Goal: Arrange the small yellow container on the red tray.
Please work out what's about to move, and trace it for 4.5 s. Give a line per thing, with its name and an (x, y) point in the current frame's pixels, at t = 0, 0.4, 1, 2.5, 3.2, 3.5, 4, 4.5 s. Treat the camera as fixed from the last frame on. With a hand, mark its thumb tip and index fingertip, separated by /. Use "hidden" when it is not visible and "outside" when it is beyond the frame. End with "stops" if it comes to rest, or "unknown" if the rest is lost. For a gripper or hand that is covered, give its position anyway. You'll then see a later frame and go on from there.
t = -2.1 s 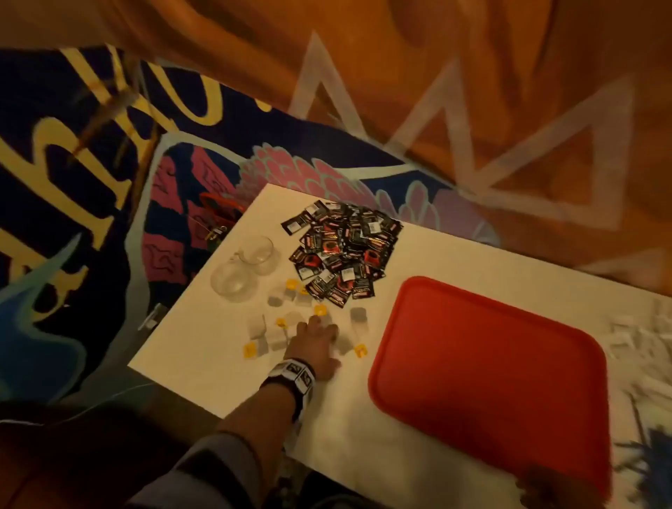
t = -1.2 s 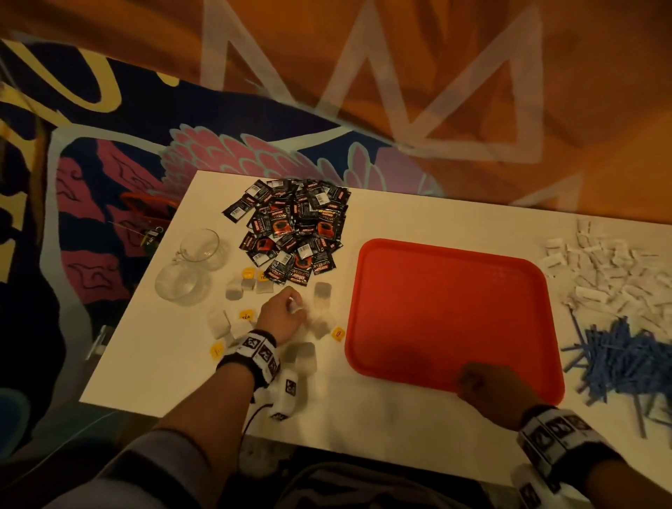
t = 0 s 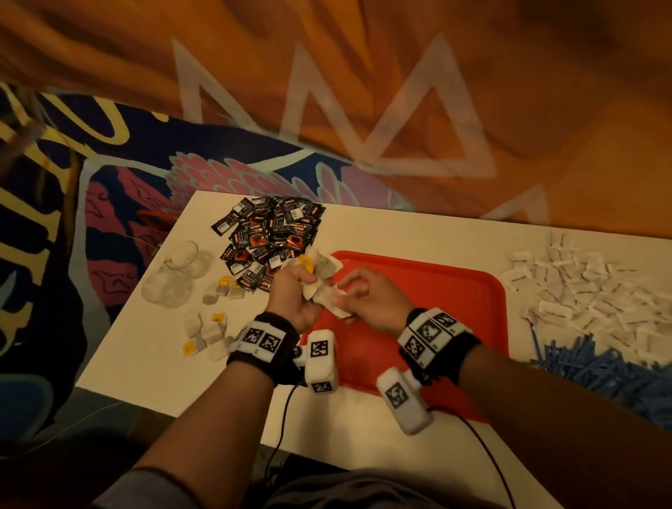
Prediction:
bunch of tea bags with yellow tags: (313, 269) (339, 261) (334, 257) (281, 260) (265, 265) (277, 259) (319, 250) (329, 261)
white tea bag with yellow tag: (333, 301) (371, 289) (372, 262) (345, 257) (342, 257) stops
white tea bag with yellow tag: hidden hidden hidden hidden hidden hidden (326, 247) (350, 246)
left hand: (316, 282)/(315, 265) (338, 274)/(347, 253) (351, 240)/(343, 256) (296, 253)/(300, 260) (281, 259)/(280, 265) (293, 253)/(297, 260) (327, 228)/(332, 237) (339, 249)/(345, 245)
right hand: (332, 299)/(338, 290) (384, 288)/(375, 283) (367, 255)/(371, 253) (349, 264)/(346, 263) (345, 260)/(349, 258) (349, 258)/(347, 254) (333, 254)/(334, 241) (362, 237)/(361, 234)

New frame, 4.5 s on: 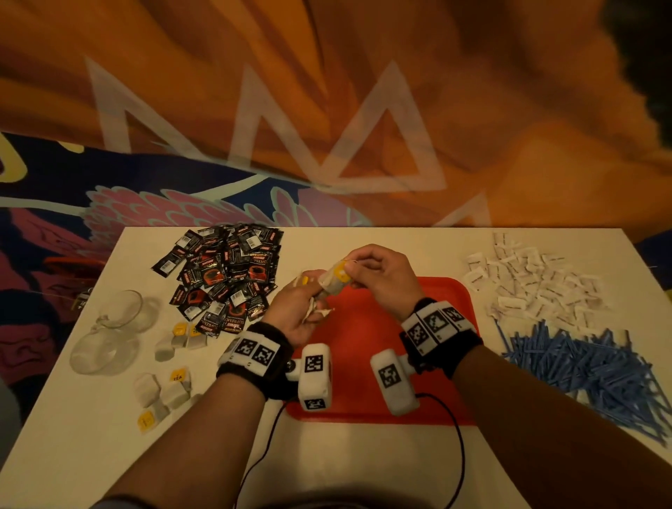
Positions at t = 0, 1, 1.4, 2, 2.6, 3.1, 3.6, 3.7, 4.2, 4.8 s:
bunch of tea bags with yellow tags: (310, 294) (312, 265) (310, 249) (301, 252) (247, 295) (240, 295) (279, 289) (290, 290) (311, 291) (326, 289)
white tea bag with yellow tag: (336, 277) (342, 262) (345, 257) (329, 262) (328, 283) (324, 281) hidden hidden hidden hidden
white tea bag with yellow tag: hidden hidden hidden hidden hidden hidden hidden hidden (339, 273) (358, 277)
left hand: (318, 280)/(325, 275) (336, 260)/(336, 254) (333, 243)/(336, 245) (318, 247)/(320, 250) (264, 286)/(264, 291) (258, 289)/(257, 293) (299, 294)/(291, 292) (310, 295)/(304, 290) (329, 260)/(335, 275) (342, 263)/(347, 274)
right hand: (347, 266)/(347, 264) (346, 254)/(348, 251) (340, 259)/(344, 255) (335, 270)/(337, 266) (332, 283)/(336, 285) (328, 282)/(334, 285) (311, 276)/(309, 270) (303, 278)/(302, 273) (347, 271)/(350, 271) (371, 263)/(372, 263)

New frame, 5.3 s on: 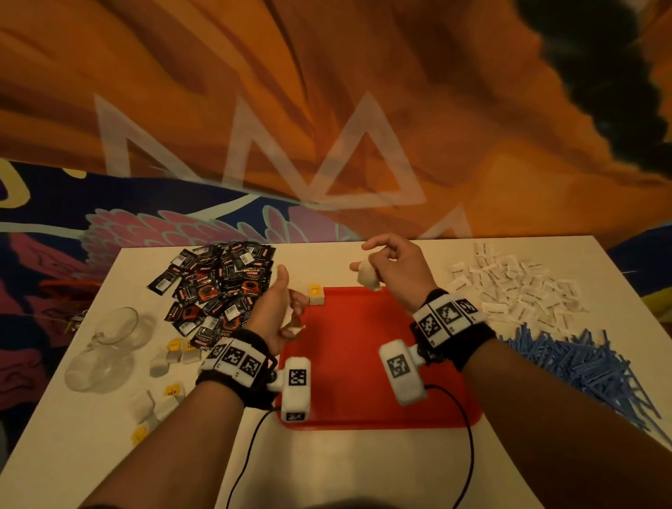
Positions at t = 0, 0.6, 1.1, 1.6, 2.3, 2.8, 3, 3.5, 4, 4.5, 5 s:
bunch of tea bags with yellow tags: (290, 318) (292, 284) (291, 254) (306, 257) (302, 278) (291, 236) (293, 234) (307, 251) (312, 262) (309, 265) (286, 277)
white tea bag with yellow tag: (368, 275) (340, 273) (327, 255) (322, 271) (318, 298) (327, 238) (324, 238) (334, 254) (334, 261) (331, 266) (305, 281)
left hand: (283, 264)/(304, 299) (310, 272)/(319, 268) (313, 249)/(313, 251) (329, 262)/(328, 264) (321, 285)/(325, 285) (316, 228)/(321, 226) (317, 230)/(311, 233) (327, 257)/(329, 249) (335, 270)/(331, 251) (326, 262)/(327, 258) (301, 274)/(303, 278)
right hand: (375, 259)/(364, 250) (339, 265)/(332, 254) (336, 262)/(337, 256) (348, 257)/(348, 266) (385, 256)/(376, 264) (350, 273)/(350, 276) (329, 296)/(325, 298) (343, 258)/(350, 254) (337, 259)/(343, 258) (332, 261)/(338, 256) (309, 282)/(312, 282)

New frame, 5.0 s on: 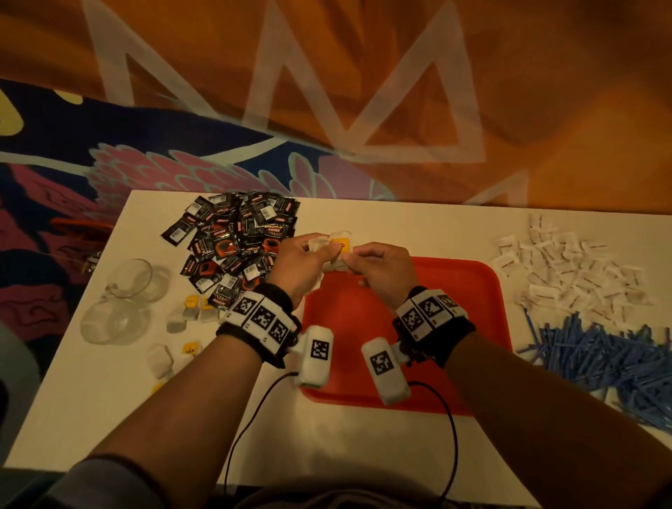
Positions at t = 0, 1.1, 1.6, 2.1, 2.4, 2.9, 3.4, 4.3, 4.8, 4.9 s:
bunch of tea bags with yellow tags: (318, 246) (268, 275) (293, 284) hidden hidden hidden hidden hidden hidden hidden
white tea bag with yellow tag: (339, 252) (328, 271) stops
white tea bag with yellow tag: hidden hidden hidden (334, 261) (349, 237) (343, 240) (339, 246) (349, 271) stops
left hand: (336, 244)/(338, 249) (282, 272)/(286, 280) (286, 247)/(313, 272) (315, 248)/(326, 247) (341, 238)/(344, 241) (335, 239)/(337, 239) (335, 234)/(339, 237) (274, 273)/(278, 275) (277, 278)/(282, 277) (277, 278)/(283, 278)
right hand: (345, 254)/(347, 253) (331, 270)/(333, 272) (328, 266)/(326, 263) (338, 241)/(337, 242) (361, 209)/(368, 201) (350, 255)/(349, 233) (336, 262)/(341, 249) (358, 277)/(354, 275) (362, 273)/(355, 269) (362, 273)/(353, 270)

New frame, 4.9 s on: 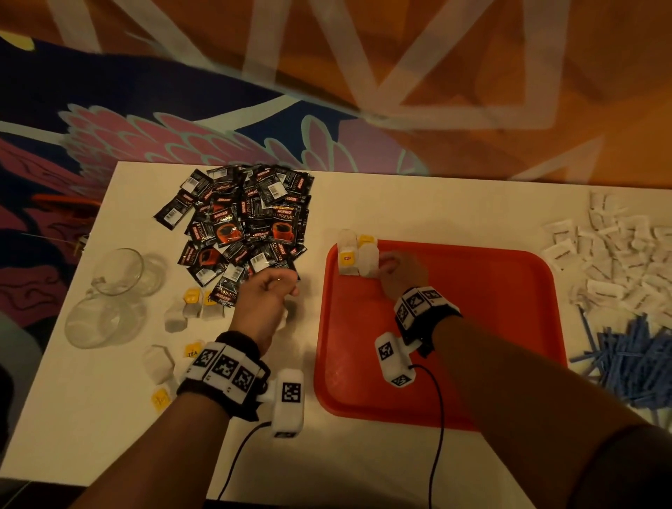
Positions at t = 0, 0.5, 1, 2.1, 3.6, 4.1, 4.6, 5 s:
white tea bag with yellow tag: hidden (320, 301) (372, 293) (398, 269) (347, 278) hidden hidden hidden
white tea bag with yellow tag: hidden hidden hidden hidden hidden (303, 292) (365, 287) (414, 275)
left hand: (290, 276)/(298, 276) (305, 240)/(344, 268) (364, 231)/(388, 286) (402, 253)/(410, 264) (254, 272)/(266, 279) (273, 238)/(322, 262) (354, 245)/(374, 263) (407, 297)/(408, 280)
right hand: (388, 265)/(377, 260) (376, 273)/(368, 266) (397, 285)/(396, 287) (409, 286)/(419, 287) (352, 280)/(364, 279) (332, 294)/(335, 283) (383, 295)/(386, 294) (429, 273)/(424, 264)

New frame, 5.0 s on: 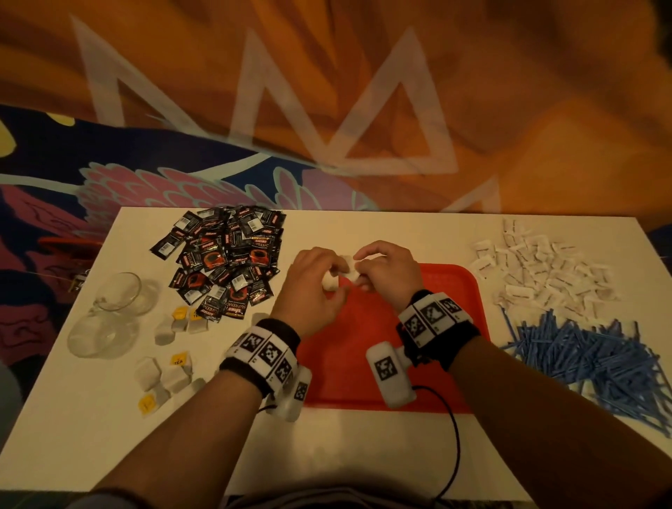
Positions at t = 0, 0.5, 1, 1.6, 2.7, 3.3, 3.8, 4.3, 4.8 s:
white tea bag with yellow tag: (350, 270) (353, 264) (349, 263) (347, 257) (334, 292) (332, 292) stops
left hand: (345, 286)/(344, 273) (358, 271)/(351, 265) (336, 250)/(340, 255) (336, 242)/(338, 245) (303, 301)/(311, 296) (307, 305)/(315, 297) (268, 309)/(262, 299) (217, 353)/(203, 334) (171, 389)/(139, 377)
right hand: (360, 268)/(354, 261) (366, 260)/(353, 257) (360, 269)/(358, 253) (341, 262)/(353, 266) (335, 292)/(339, 292) (339, 296)/(341, 292) (333, 302)/(333, 296) (286, 341)/(285, 338) (240, 368)/(239, 334)

